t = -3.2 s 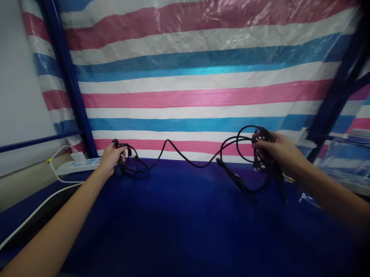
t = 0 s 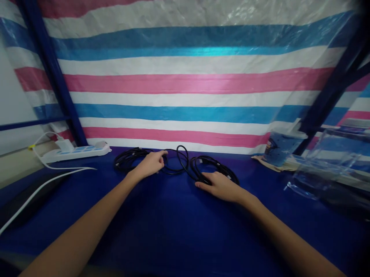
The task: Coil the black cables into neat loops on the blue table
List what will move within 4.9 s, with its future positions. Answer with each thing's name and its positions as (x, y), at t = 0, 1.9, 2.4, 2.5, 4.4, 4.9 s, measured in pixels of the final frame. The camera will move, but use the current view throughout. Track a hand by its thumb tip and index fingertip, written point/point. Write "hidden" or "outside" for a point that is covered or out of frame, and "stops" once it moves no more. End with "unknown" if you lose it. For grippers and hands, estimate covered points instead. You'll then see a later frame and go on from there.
black cable: (215, 172) (228, 148) (229, 161) (230, 161) (258, 155) (251, 148)
black cable: (136, 161) (123, 162) (126, 166) stops
black cable bundle: (128, 160) (119, 165) stops
thin black cable: hidden hidden hidden hidden (140, 137) (153, 143)
left hand: (164, 164)/(170, 156) (151, 150)/(149, 149) (187, 151)/(199, 166) (193, 158)/(212, 182) (120, 129)/(122, 129) (167, 137)/(174, 130)
right hand: (195, 184)/(202, 186) (249, 105)/(247, 99) (213, 181)/(209, 177) (214, 183)/(209, 180) (270, 134)/(275, 142) (273, 122)/(272, 125)

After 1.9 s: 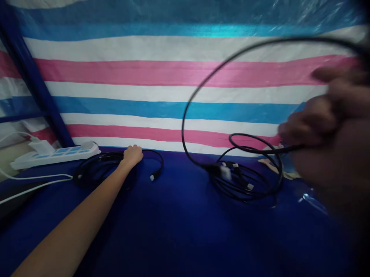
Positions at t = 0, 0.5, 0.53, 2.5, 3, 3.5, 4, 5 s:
black cable: (249, 165) (248, 183) (251, 185) (285, 171) (276, 162) (272, 173) (215, 210) (205, 205)
black cable: (113, 168) (112, 177) stops
thin black cable: hidden hidden hidden (133, 139) (147, 146) (110, 140) (113, 140) (113, 140)
left hand: (146, 152)/(144, 151) (191, 172)/(206, 187) (202, 191)/(228, 218) (104, 130)/(107, 130) (164, 142)/(172, 132) (99, 130)/(87, 128) (198, 193)/(185, 174) (180, 164)/(175, 168)
right hand: (290, 105)/(286, 94) (224, 206)/(217, 196) (226, 211)/(216, 201) (309, 145)/(311, 156) (317, 129)/(313, 133) (299, 153)/(297, 159) (243, 197)/(243, 192) (217, 177)/(232, 182)

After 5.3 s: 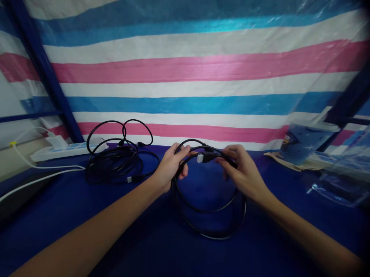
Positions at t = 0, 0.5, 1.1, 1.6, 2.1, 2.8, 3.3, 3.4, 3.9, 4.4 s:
black cable: (208, 190) (212, 192) (215, 166) (217, 151) (211, 164) (217, 169) (217, 162) (219, 168) (226, 173) (229, 168)
left hand: (192, 145)/(187, 152) (231, 167)/(216, 169) (199, 156)/(201, 156) (203, 152)/(196, 157) (208, 155)/(203, 146) (215, 160)/(223, 144) (205, 135)/(208, 151) (209, 141)/(211, 151) (215, 156)/(214, 156) (210, 153)/(204, 154)
right hand: (217, 159)/(221, 153) (227, 161)/(211, 139) (221, 162)/(223, 164) (225, 154)/(228, 156) (226, 154)/(222, 152) (230, 163)/(225, 160) (229, 153)/(224, 145) (231, 156)/(225, 151) (234, 154)/(229, 152) (237, 153)/(236, 151)

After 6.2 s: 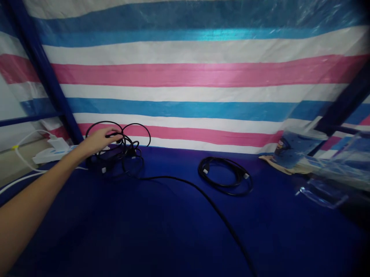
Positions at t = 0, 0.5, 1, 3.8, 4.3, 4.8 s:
black cable: hidden hidden (137, 217) outside (281, 224) (204, 200)
black cable bundle: (113, 156) (106, 155) (109, 165) stops
left hand: (124, 135)/(123, 134) (116, 132)/(108, 131) (129, 266)/(135, 238) (259, 251)/(231, 268) (264, 163)/(254, 194) unknown

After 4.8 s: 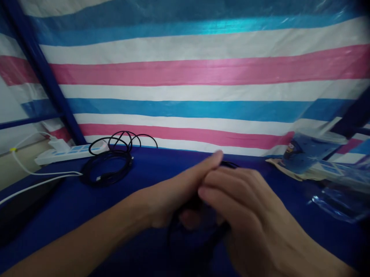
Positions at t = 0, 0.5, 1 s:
black cable: (199, 223) (214, 197) (206, 192)
right hand: (229, 209)/(200, 194) (224, 188)/(220, 189) (221, 191)/(216, 189)

